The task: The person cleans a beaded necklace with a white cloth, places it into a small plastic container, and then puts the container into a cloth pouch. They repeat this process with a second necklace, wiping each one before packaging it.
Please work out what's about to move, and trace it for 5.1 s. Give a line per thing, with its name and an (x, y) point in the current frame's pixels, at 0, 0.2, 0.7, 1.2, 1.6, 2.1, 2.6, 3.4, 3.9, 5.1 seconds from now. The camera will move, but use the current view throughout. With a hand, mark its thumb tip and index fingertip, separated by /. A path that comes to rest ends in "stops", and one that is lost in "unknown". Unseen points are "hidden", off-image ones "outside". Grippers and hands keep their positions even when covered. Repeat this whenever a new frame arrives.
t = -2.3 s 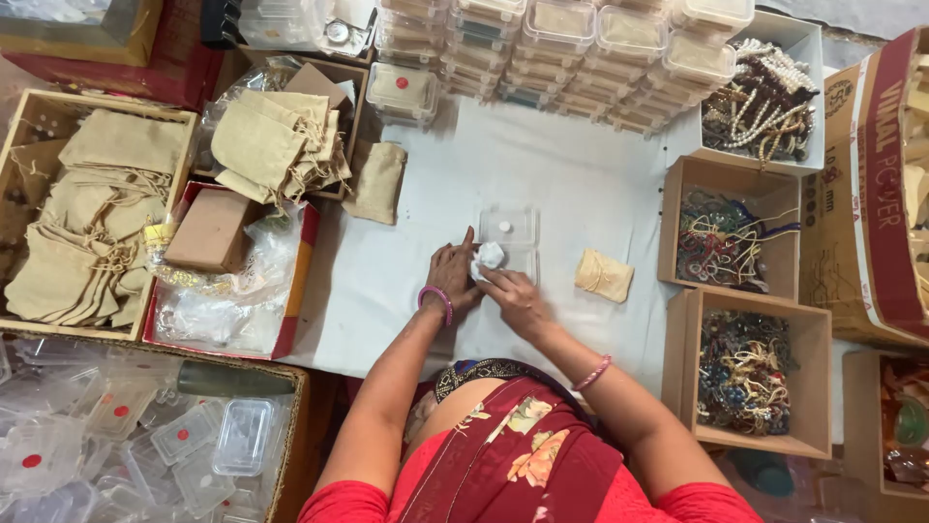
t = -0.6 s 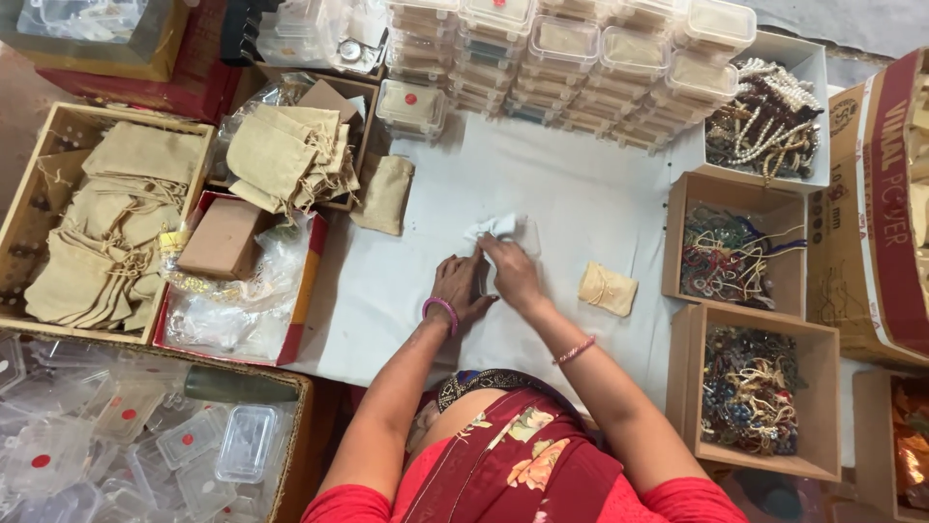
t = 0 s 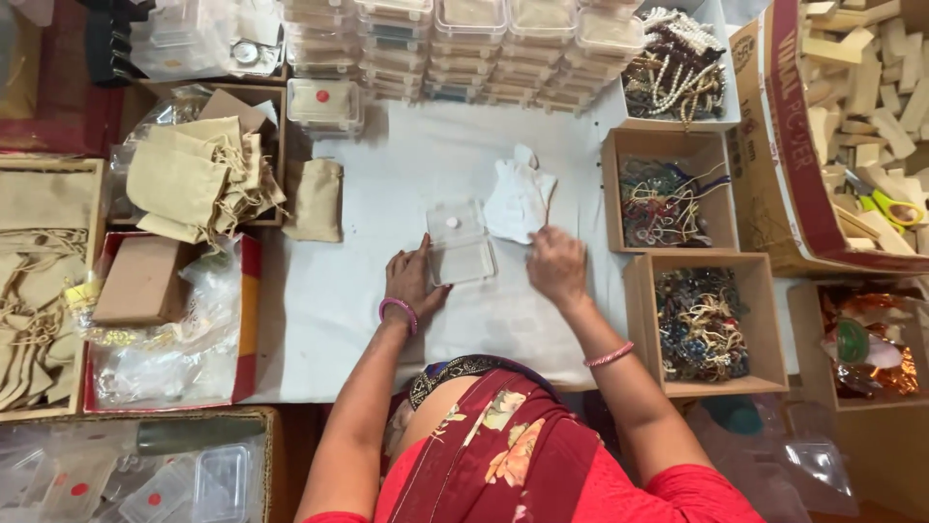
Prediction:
small clear plastic container: (462, 250) (462, 250) (462, 250) (462, 250) (462, 250) (462, 250) (465, 259) (470, 268) (469, 270) (471, 133)
small beige cloth pouch: (569, 256) (572, 254) (477, 240) (464, 271) (470, 265) (462, 264) (472, 272) (470, 274) (470, 271) hidden
left hand: (449, 291)/(424, 235) (455, 301)/(423, 235) (463, 243)/(457, 238) (454, 291)/(452, 283) (451, 277)/(456, 255) (452, 247)/(446, 248) (465, 269)/(456, 261) (458, 266)/(428, 222) (463, 295)/(463, 264) (433, 271)/(409, 231)
right hand: (534, 253)/(531, 234) (557, 263)/(547, 246) (492, 246)/(490, 237) (479, 289)/(476, 276) (477, 268)/(472, 252) (472, 276)/(471, 263) (477, 259)/(477, 250) (483, 264)/(484, 237) (481, 294)/(477, 262) (488, 152)/(498, 125)

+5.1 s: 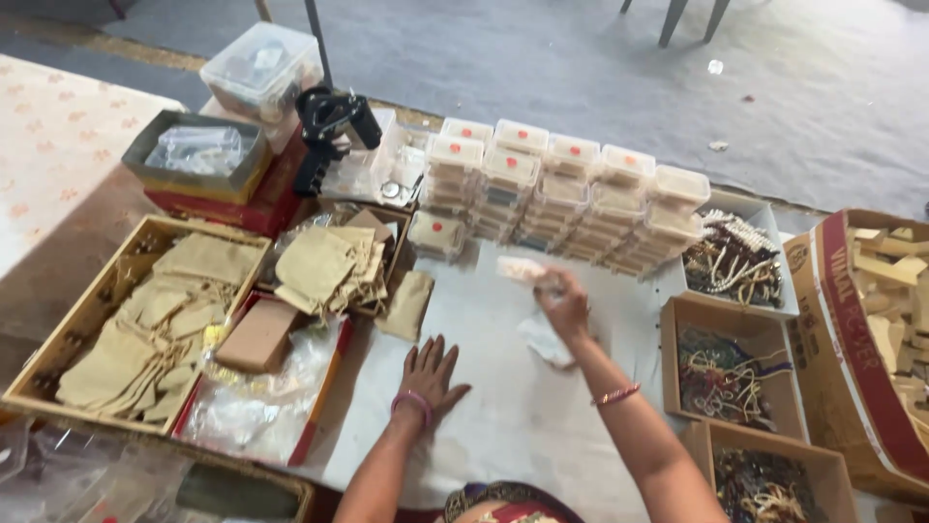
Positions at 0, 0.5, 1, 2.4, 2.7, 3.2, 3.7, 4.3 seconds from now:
small clear plastic container: (523, 270) (564, 181) (554, 173) stops
dark beaded necklace: hidden hidden hidden hidden hidden hidden (726, 351) (503, 386)
left hand: (468, 387)/(453, 345) (464, 387)/(448, 347) (464, 388)/(447, 348) (456, 375)/(442, 341) (458, 376)/(443, 342) (457, 379)/(442, 345) (456, 379)/(442, 345) (471, 391)/(465, 376)
right hand: (534, 288)/(546, 268) (568, 203)/(577, 184) (554, 211)/(563, 193) (691, 378)/(687, 367) (775, 363)/(771, 362) (674, 385)/(680, 377) (736, 337)/(743, 338) (538, 394)/(539, 379)

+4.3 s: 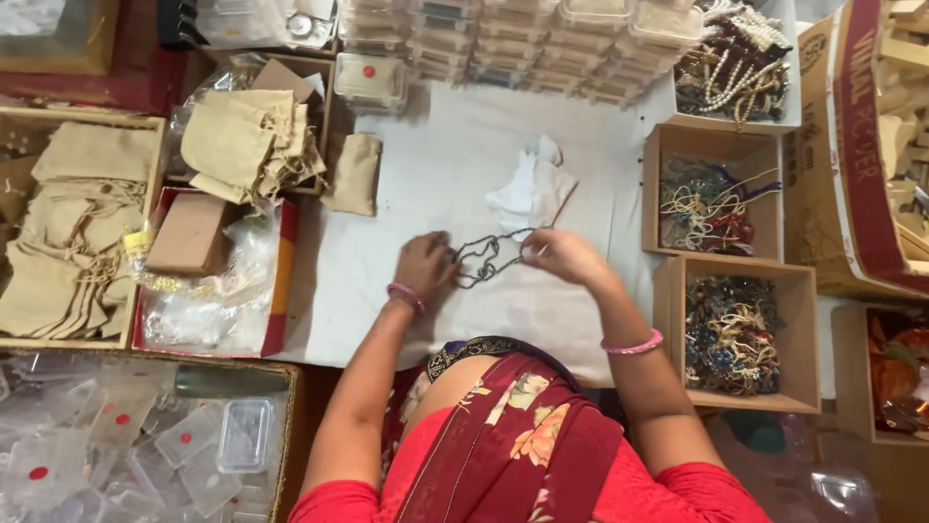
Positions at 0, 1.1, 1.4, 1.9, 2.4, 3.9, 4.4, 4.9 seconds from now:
white cloth: (531, 189) (531, 189) (531, 189) (531, 189) (475, 206) (471, 239) (524, 210) (547, 217)
dark beaded necklace: (489, 257) (479, 259) (510, 253) (495, 270) (467, 259) (511, 241) (489, 247) (495, 246)
left hand: (456, 265)/(449, 250) (497, 243)/(487, 225) (503, 247)/(510, 221) (456, 263)/(451, 246) (448, 257)/(437, 240) (448, 255)/(440, 241) (451, 254)/(449, 245) (446, 252)/(446, 249)
right hand: (525, 262)/(526, 246) (503, 252)/(501, 245) (534, 259)/(523, 235) (549, 261)/(557, 240) (500, 234)/(476, 218) (487, 256)/(463, 250) (549, 243)/(532, 214) (558, 249)/(547, 236)

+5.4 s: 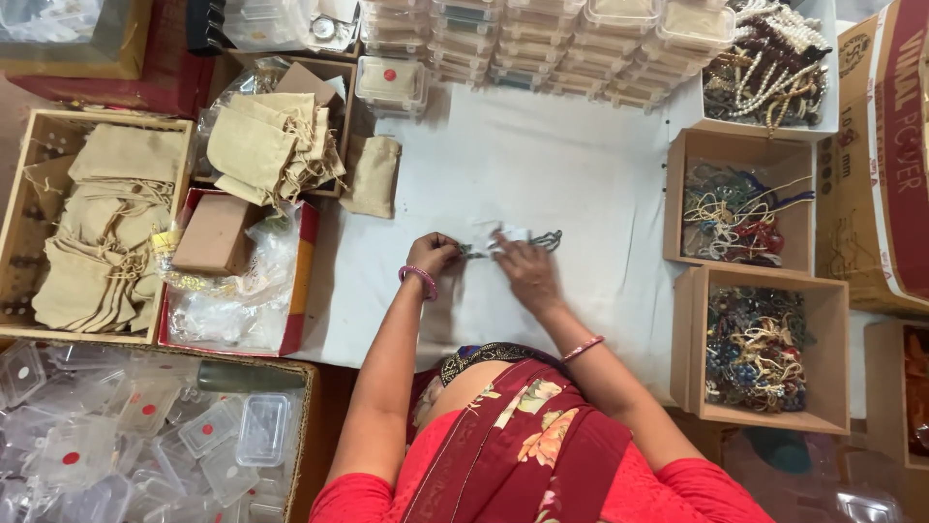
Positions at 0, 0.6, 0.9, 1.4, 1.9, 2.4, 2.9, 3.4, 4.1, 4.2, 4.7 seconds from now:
white cloth: (493, 238) (522, 229) (573, 210) (539, 232) (480, 242) (522, 229) (575, 207) (515, 228) (504, 232) (550, 225) (487, 234)
dark beaded necklace: (508, 245) (493, 245) (506, 244) (488, 249) (528, 239) (491, 251) (510, 243) (487, 251) (530, 238) (496, 247) (535, 238)
left hand: (456, 248)/(456, 245) (471, 237)/(463, 217) (459, 246)/(454, 231) (462, 254)/(457, 239) stops
right hand: (508, 263)/(496, 255) (527, 256)/(512, 239) (582, 247)/(573, 226) (548, 254)/(526, 236) (499, 257)/(470, 246) (525, 243)/(510, 226) (577, 250)/(566, 224) (525, 252)/(506, 237) (517, 255)/(497, 245) (561, 255)/(541, 236) (498, 264)/(484, 249)

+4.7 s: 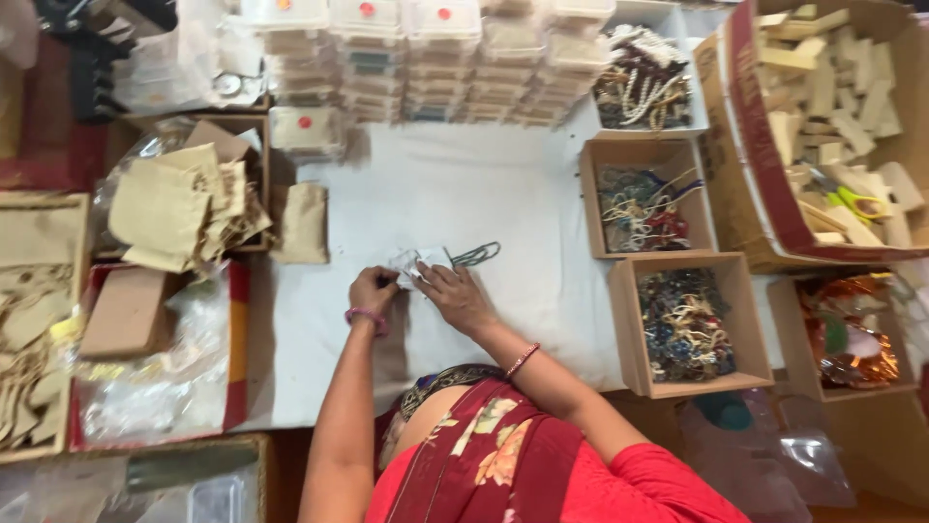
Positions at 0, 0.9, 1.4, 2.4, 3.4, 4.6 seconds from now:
white cloth: (421, 263) (478, 244) (422, 260) (473, 250) (419, 253) (481, 248)
dark beaded necklace: (470, 257) (433, 272) (470, 255) (433, 278) stops
right hand: (437, 289)/(421, 277) (491, 267)/(470, 255) (435, 283)/(420, 271) (488, 274)/(471, 265) (447, 270)/(425, 265) (493, 272)/(480, 263)

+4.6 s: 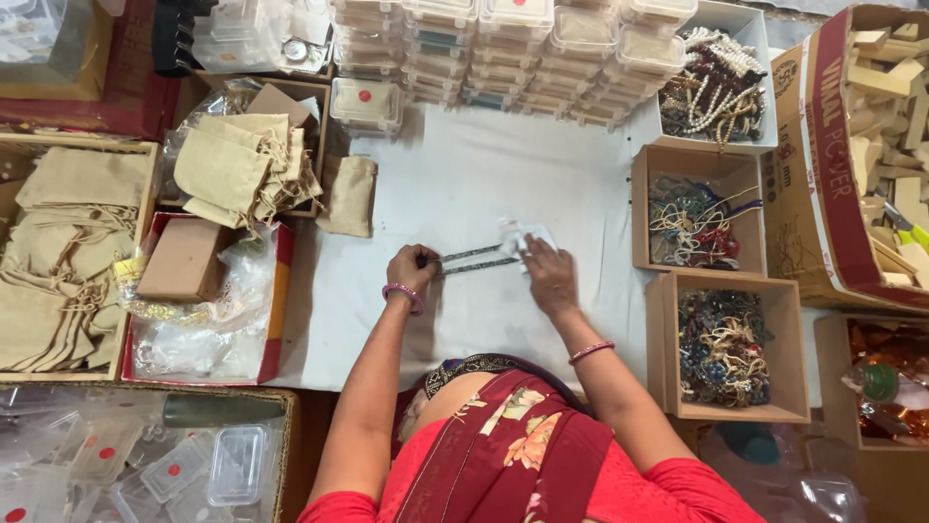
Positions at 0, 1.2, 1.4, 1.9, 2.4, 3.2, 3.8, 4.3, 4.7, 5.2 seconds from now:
white cloth: (524, 238) (454, 256) (507, 240) (441, 253) (534, 218) (555, 218) (588, 251) stops
dark beaded necklace: (476, 260) (504, 253) (464, 260) (497, 251) (482, 257) (491, 254) (497, 251) (497, 258) (495, 269) (488, 255)
left hand: (437, 264)/(433, 258) (430, 264)/(423, 254) (434, 263)/(431, 256) (429, 264)/(420, 250) (436, 263)/(432, 257) (437, 262)/(434, 254) (488, 243)/(498, 229) (483, 225)/(489, 243) (499, 231)/(498, 260) (480, 256)/(483, 238)
right hand: (531, 265)/(519, 253) (453, 296)/(446, 266) (494, 272)/(494, 240) (451, 284)/(443, 256) (537, 259)/(532, 232) (545, 256)/(560, 231) (497, 247)/(494, 237) (506, 241)/(508, 238) (498, 255)/(498, 259) (492, 265)/(491, 269)

